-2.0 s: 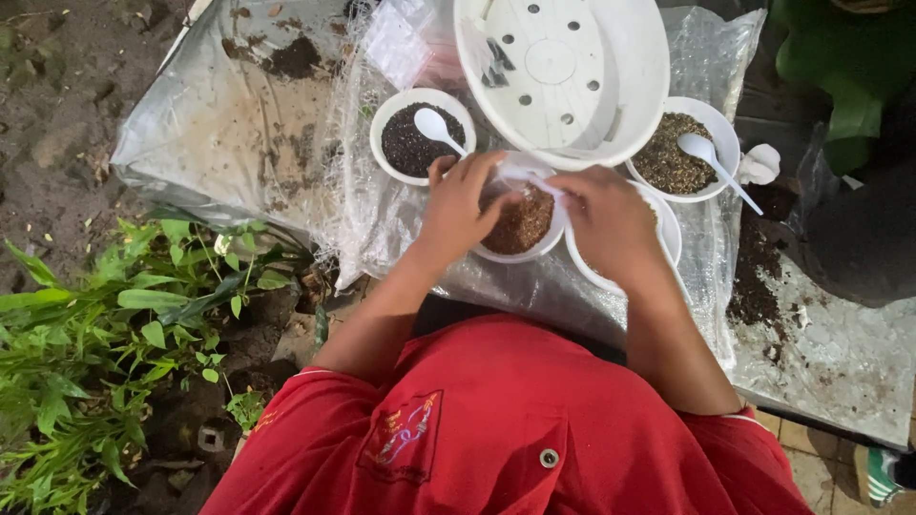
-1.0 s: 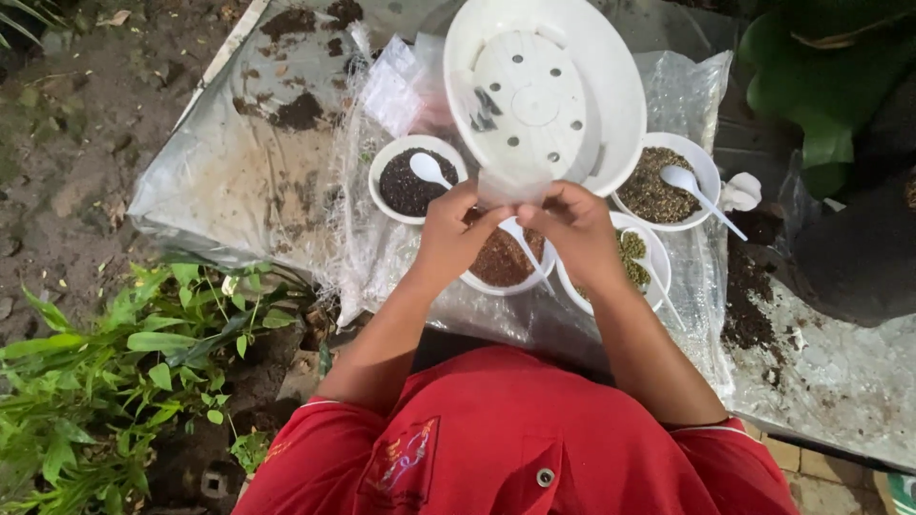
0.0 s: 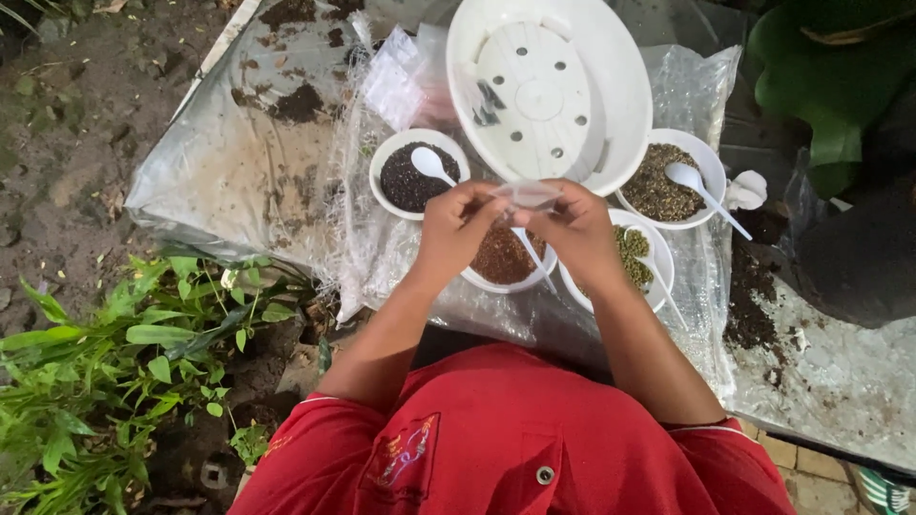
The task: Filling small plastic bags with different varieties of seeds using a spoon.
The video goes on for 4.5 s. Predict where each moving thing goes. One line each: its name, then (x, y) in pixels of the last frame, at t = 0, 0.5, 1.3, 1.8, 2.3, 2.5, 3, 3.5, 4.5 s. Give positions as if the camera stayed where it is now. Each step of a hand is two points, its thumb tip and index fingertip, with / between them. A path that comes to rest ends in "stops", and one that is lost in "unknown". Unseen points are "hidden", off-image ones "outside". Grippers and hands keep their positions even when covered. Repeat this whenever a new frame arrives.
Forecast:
small clear bag of reddish-brown seeds: (525, 199) (530, 192) (537, 188) (534, 192) (530, 176) (534, 172) (533, 161) (597, 154) (603, 96)
left hand: (506, 202)/(503, 197) (519, 196)/(517, 197) (523, 197)/(533, 166) (522, 181)/(528, 175) (513, 161)/(520, 164) (528, 166)/(530, 150) (518, 176)/(512, 129) (513, 231)/(453, 117) (474, 184)/(476, 198)
right hand: (512, 215)/(521, 195) (520, 208)/(530, 195) (536, 194)/(542, 192) (536, 187)/(540, 182) (556, 174)/(557, 165) (558, 171)/(557, 168) (543, 182)/(549, 173) (615, 162)/(606, 158) (637, 81)/(629, 66)

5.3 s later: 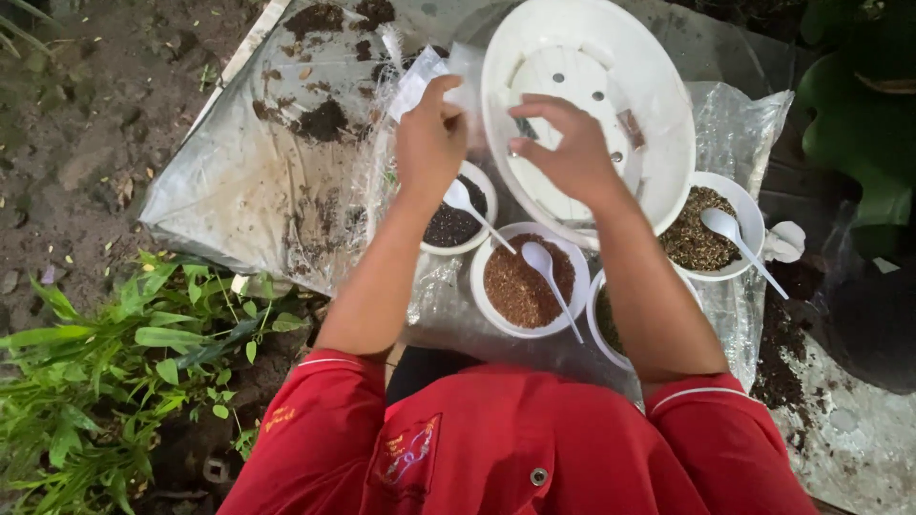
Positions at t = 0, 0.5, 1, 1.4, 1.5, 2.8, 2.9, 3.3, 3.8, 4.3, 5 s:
small empty clear zip bag: (452, 97) (507, 134) (532, 163) (542, 184) (542, 181) (547, 191) (551, 190) (550, 204) (527, 230) (583, 267) (611, 289)
white plastic spoon: (708, 352) (708, 352) (708, 352) (708, 352) (708, 352) (708, 352) (708, 352) (708, 352) (708, 352) (693, 316) (701, 325)
left hand: (459, 118)/(458, 82) (526, 146)/(508, 118) (528, 169)/(515, 112) (537, 199)/(550, 138) (546, 205)/(559, 137) (576, 230)/(576, 165) (575, 231)/(573, 164) (570, 222)/(575, 172) (540, 226)/(544, 195) (584, 287)/(602, 235) (637, 321)/(633, 260)
right hand: (510, 139)/(508, 114) (526, 161)/(527, 135) (557, 170)/(538, 173) (570, 195)/(577, 204) (566, 175)/(543, 155) (550, 190)/(544, 192) (553, 191)/(548, 197) (575, 207)/(551, 207) (668, 299)/(666, 282) (681, 321)/(685, 306) (699, 322)/(696, 305)

